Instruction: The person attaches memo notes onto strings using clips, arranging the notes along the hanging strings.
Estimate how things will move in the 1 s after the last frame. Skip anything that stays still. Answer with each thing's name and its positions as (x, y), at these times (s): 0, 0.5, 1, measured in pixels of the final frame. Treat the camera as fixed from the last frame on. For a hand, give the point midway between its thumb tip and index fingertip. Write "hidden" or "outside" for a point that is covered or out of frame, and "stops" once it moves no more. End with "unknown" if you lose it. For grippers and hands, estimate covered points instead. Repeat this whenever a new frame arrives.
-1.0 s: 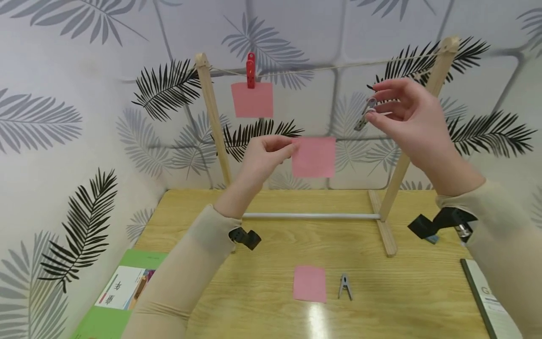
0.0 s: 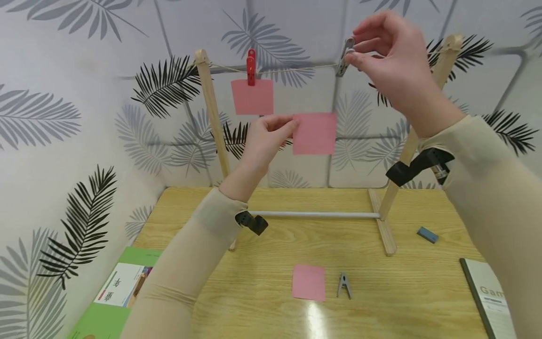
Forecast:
pink square memo note: (314, 134) (315, 126) (315, 121)
gray clothespin clip: (346, 57) (337, 45) (326, 52)
right hand: (346, 57) (341, 46) (332, 53)

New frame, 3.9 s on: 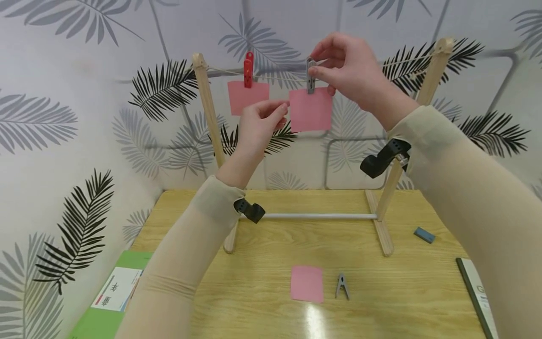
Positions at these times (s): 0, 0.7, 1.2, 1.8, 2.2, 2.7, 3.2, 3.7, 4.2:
left hand: (288, 108) (284, 113) (282, 115) (282, 123) (282, 130) (284, 147) (290, 166) (293, 184) (293, 204)
right hand: (309, 74) (310, 73) (317, 69) (337, 70) (347, 84) (351, 114) (352, 142) (349, 170) (347, 197)

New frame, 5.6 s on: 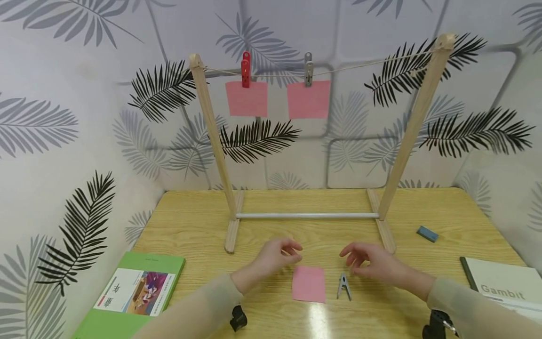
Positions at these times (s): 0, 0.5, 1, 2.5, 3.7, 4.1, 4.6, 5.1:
pink square memo note: (308, 283) (308, 283) (308, 283) (308, 284) (311, 278) (310, 271) (308, 261) (305, 255)
gray clothespin clip: (343, 285) (343, 285) (343, 285) (345, 288) (347, 273) (351, 263) (357, 251) (364, 240)
left hand: (300, 247) (300, 254) (299, 258) (297, 264) (297, 263) (296, 257) (297, 249) (296, 241)
right hand: (341, 256) (339, 267) (337, 273) (338, 279) (343, 266) (346, 258) (351, 246) (357, 233)

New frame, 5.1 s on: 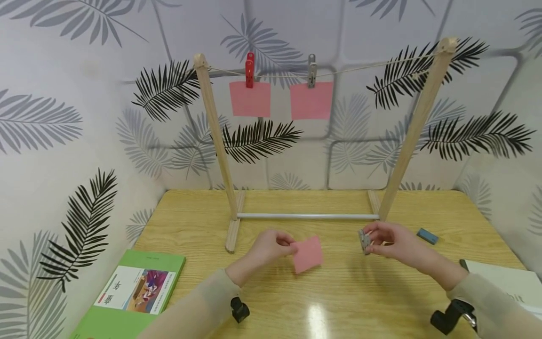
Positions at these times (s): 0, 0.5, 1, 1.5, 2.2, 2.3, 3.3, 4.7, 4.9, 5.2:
pink square memo note: (306, 255) (306, 241) (305, 228) (300, 219) (307, 211) (309, 207) (327, 185) (352, 166) (353, 161) (357, 150)
gray clothespin clip: (365, 241) (374, 229) (380, 218) (387, 206) (398, 191) (400, 188) (413, 163) (418, 124) (418, 116) (417, 104)
left hand: (297, 241) (296, 228) (294, 216) (290, 208) (299, 199) (300, 197) (314, 177) (335, 159) (337, 154) (342, 143)
right hand: (358, 234) (365, 223) (372, 210) (380, 198) (390, 185) (393, 183) (407, 161) (413, 126) (414, 120) (412, 107)

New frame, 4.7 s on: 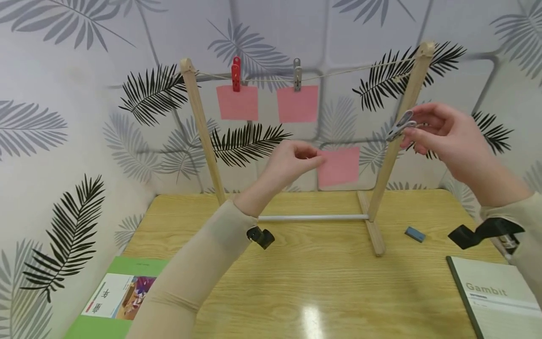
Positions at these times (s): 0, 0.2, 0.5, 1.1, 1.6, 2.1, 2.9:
pink square memo note: (339, 167) (340, 162) (344, 152) (349, 132) (353, 121) (357, 111) (359, 107)
gray clothespin clip: (401, 125) (400, 118) (399, 106) (396, 79) (387, 59) (382, 49) (373, 56)
left hand: (323, 160) (324, 156) (328, 145) (332, 129) (336, 118) (339, 110) (344, 105)
right hand: (396, 128) (396, 121) (394, 109) (394, 82) (384, 64) (381, 53) (370, 57)

